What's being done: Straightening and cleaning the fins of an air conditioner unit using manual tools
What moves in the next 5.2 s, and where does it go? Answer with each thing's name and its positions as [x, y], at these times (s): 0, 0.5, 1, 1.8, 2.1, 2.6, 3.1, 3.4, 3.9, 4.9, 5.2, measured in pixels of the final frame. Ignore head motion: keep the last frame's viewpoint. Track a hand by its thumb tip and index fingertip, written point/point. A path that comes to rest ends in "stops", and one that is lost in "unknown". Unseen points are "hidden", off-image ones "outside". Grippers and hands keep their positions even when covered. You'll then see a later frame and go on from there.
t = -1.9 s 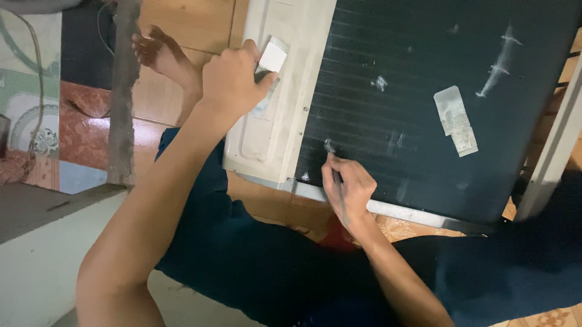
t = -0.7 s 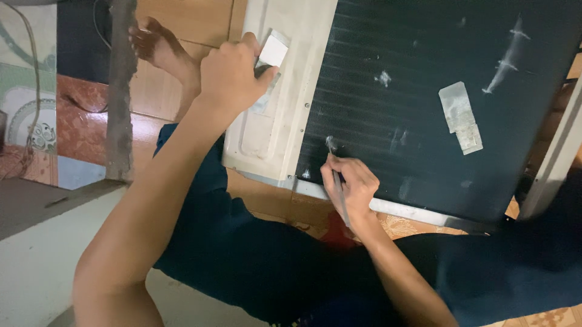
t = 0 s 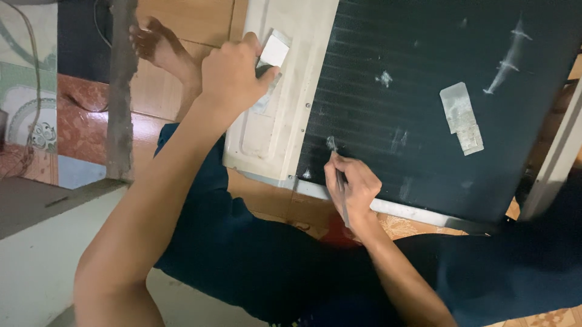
thin metal tweezers: [341, 186] [339, 186] [339, 185] [339, 186] [392, 231] [380, 214] [370, 199] [347, 189] [343, 188] [332, 188] [331, 186]
right hand: [333, 157]/[338, 164] [331, 158]/[333, 163] [330, 157]/[333, 164] [329, 158]/[333, 162] [375, 196]/[397, 182] [466, 305]/[429, 287] [347, 179]/[356, 169] [331, 172]/[338, 165] [327, 172]/[332, 162] [328, 167]/[330, 164] [325, 167]/[327, 163]

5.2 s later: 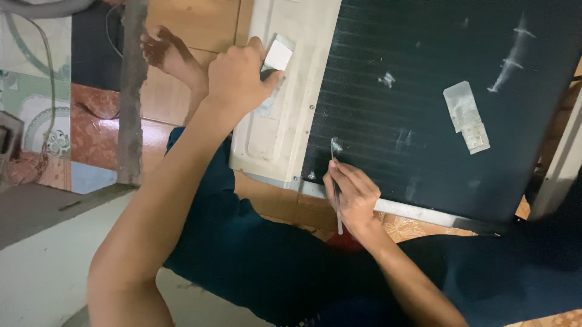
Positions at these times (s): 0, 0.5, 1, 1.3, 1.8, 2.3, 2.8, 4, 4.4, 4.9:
thin metal tweezers: [336, 188] [335, 187] [337, 187] [337, 189] [336, 187] [335, 186] [379, 184] [402, 89] stops
metal blade with white label: [273, 74] [272, 75] [273, 75] [272, 76] [273, 77] [273, 77] [288, 81] [308, 139] [318, 146] [319, 145]
plain grey metal scraper plate: [467, 117] [467, 117] [467, 117] [467, 117] [467, 117] [467, 117] [467, 117] [463, 121] [489, 120] [437, 136]
left hand: [275, 72]/[257, 60] [274, 72]/[256, 60] [274, 71]/[256, 59] [274, 73]/[259, 60] [274, 74]/[264, 65] [274, 73]/[264, 64] [290, 86]/[278, 74] [310, 129]/[317, 121] [326, 144]/[324, 136] [327, 144]/[326, 136]
right hand: [330, 170]/[332, 165] [331, 168]/[332, 163] [332, 170]/[332, 163] [331, 169]/[333, 166] [329, 171]/[331, 166] [330, 171]/[330, 163] [370, 149]/[372, 145] [463, 140]/[485, 143] [514, 120]/[513, 119] [458, 131]/[452, 131]

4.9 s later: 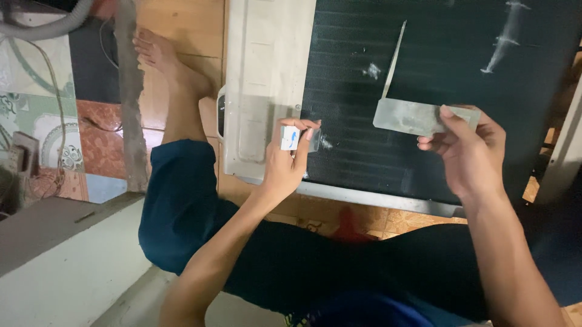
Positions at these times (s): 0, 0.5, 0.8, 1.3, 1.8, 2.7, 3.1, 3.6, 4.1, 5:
plain grey metal scraper plate: [426, 119] [417, 125] [376, 144] [351, 145] [349, 135] [327, 120] [325, 126] [337, 137] [340, 139] [360, 143]
left hand: [310, 136]/[305, 129] [312, 138]/[309, 129] [316, 133]/[316, 132] [314, 132]/[316, 130] [314, 133]/[316, 130] [306, 135]/[315, 115] [305, 141]/[314, 116] [307, 140]/[316, 124] [309, 140]/[315, 126] [309, 141]/[317, 129]
right hand: [449, 112]/[444, 113] [437, 118]/[435, 120] [381, 139]/[387, 139] [355, 140]/[363, 145] [355, 128]/[364, 138] [325, 116]/[322, 111] [324, 120]/[318, 117] [332, 133]/[320, 129] [331, 135]/[323, 132] [338, 138]/[331, 143]

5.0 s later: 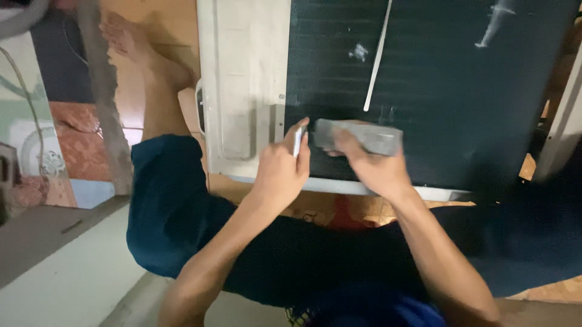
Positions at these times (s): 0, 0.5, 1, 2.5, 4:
plain grey metal scraper plate: [358, 137] [393, 141] [386, 142] [342, 116] [340, 141]
right hand: [333, 132]/[327, 137] [376, 137]/[373, 129] [358, 136]/[356, 134] [331, 102]/[321, 104] [327, 138]/[317, 154]

